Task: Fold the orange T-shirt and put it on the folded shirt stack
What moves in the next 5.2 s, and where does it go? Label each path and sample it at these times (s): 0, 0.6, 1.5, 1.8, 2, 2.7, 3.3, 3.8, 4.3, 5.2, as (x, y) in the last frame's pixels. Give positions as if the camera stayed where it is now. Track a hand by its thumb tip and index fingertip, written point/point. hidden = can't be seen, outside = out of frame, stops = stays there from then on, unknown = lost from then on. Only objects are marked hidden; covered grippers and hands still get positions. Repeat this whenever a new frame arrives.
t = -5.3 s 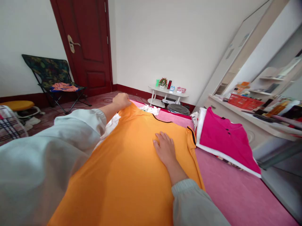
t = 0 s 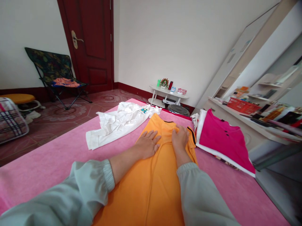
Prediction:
orange T-shirt with black trim: (155, 169) (155, 165) (156, 175) (155, 178) (156, 179) (151, 175) (152, 163) (155, 160) stops
left hand: (160, 145)/(160, 137) (160, 144)/(160, 136) (159, 141)/(159, 130) (159, 142)/(162, 132) (161, 145)/(164, 134) (162, 123)/(165, 123) (155, 127)/(156, 129) (154, 132)/(159, 130) (153, 132)/(159, 131) (153, 128)/(151, 131)
right hand: (176, 130)/(177, 125) (171, 126)/(170, 124) (176, 119)/(177, 117) (188, 185)/(198, 191) outside outside (165, 166)/(165, 170) (178, 124)/(177, 122) (161, 123)/(161, 121) (163, 126)/(160, 126)

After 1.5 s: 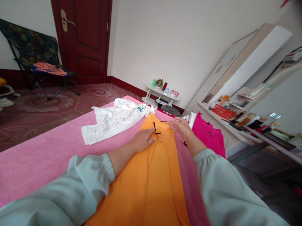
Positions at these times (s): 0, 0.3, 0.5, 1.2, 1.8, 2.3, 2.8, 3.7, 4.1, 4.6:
orange T-shirt with black trim: (151, 169) (150, 172) (152, 173) (149, 170) (147, 160) (149, 157) (149, 157) (149, 157) (147, 156) (150, 157)
left hand: (155, 139)/(156, 129) (156, 140)/(159, 131) (157, 143)/(160, 133) (159, 122)/(162, 123) (151, 126)/(152, 128) (150, 130)/(155, 129) (150, 130)/(155, 130) (149, 127)/(148, 129) (150, 125)/(150, 125) (162, 134)/(164, 132)
right hand: (172, 120)/(173, 118) (181, 177)/(188, 182) outside outside (162, 161)/(161, 165) (171, 125)/(171, 122) (157, 122)/(157, 121) (159, 126)/(156, 125) (153, 122)/(151, 122) (174, 125)/(173, 122)

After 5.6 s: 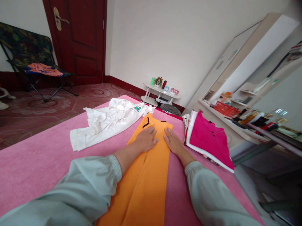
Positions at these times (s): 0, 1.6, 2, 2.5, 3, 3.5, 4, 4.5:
orange T-shirt with black trim: (146, 163) (161, 202) (152, 152) (154, 154) (153, 152) (153, 148) stops
right hand: (165, 136)/(165, 129) outside/(188, 221) (170, 138)/(169, 131) (173, 135)/(171, 129) (153, 139)/(158, 133) (156, 142)/(159, 136) (162, 144)/(167, 139) (163, 145)/(168, 140)

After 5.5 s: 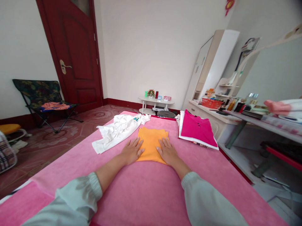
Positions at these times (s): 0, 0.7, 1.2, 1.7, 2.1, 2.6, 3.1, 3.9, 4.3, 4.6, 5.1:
orange T-shirt with black trim: (151, 144) (153, 143) (153, 150) (158, 151) (160, 149) (160, 151) (167, 151) (162, 150) (163, 149) (165, 149) (162, 150)
left hand: (144, 149)/(143, 141) (138, 156)/(145, 156) (141, 144)/(136, 147) (151, 156)/(149, 155) (162, 167)/(169, 169) (149, 158)/(154, 151) (157, 134)/(160, 133) (152, 143)/(148, 135) (154, 145)/(155, 138) (159, 152)/(162, 150) (158, 152)/(162, 150)
right hand: (158, 147)/(160, 140) (168, 158)/(162, 156) (164, 159)/(163, 161) (157, 145)/(157, 141) unknown

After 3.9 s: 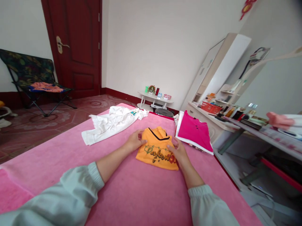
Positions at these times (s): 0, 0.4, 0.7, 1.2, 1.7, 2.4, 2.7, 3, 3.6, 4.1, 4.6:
left hand: (148, 141)/(144, 131) (149, 143)/(151, 136) (153, 151)/(156, 149) (153, 151)/(156, 149) (153, 151)/(156, 150) (149, 130)/(147, 130) (145, 127)/(146, 127) (160, 139)/(159, 132) (150, 174)/(157, 161) (140, 148)/(137, 151) (154, 135)/(153, 130)
right hand: (168, 145)/(172, 138) (170, 143)/(170, 139) (172, 140)/(171, 142) (159, 144)/(156, 141) (175, 138)/(175, 139) (170, 139)/(169, 133) (170, 137)/(172, 131) (163, 140)/(163, 133) (169, 172)/(158, 161) (168, 150)/(173, 153) (169, 148)/(169, 140)

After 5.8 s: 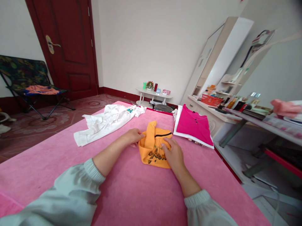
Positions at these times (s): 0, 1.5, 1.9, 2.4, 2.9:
orange T-shirt with black trim: (156, 146) (186, 131) (200, 116) (201, 126) (196, 122)
left hand: (144, 137)/(142, 138) (150, 133)/(152, 133) (151, 136)/(152, 132) (151, 138)/(153, 133) (150, 138)/(153, 133)
right hand: (164, 144)/(164, 139) (190, 124)/(186, 119) (200, 118)/(196, 115) (209, 121)/(207, 124) (188, 117)/(189, 116)

